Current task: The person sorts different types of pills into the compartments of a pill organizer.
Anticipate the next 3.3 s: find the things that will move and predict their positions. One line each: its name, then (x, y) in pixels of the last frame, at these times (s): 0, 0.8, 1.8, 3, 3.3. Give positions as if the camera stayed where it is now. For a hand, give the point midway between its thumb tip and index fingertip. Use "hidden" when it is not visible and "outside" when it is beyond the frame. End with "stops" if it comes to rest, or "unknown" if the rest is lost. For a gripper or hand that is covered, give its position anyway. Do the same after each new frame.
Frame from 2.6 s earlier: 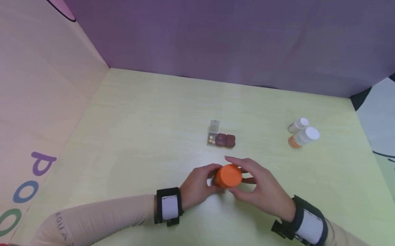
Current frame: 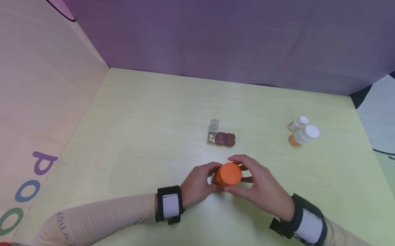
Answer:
orange pill bottle: (222, 176) (223, 176) (223, 176) (229, 175) (236, 172)
orange bottle cap: (231, 174) (231, 174) (231, 173) (238, 171) (245, 168)
left hand: (226, 177) (226, 177) (226, 177) (214, 148) (209, 135)
right hand: (227, 174) (228, 174) (227, 175) (233, 173) (240, 170)

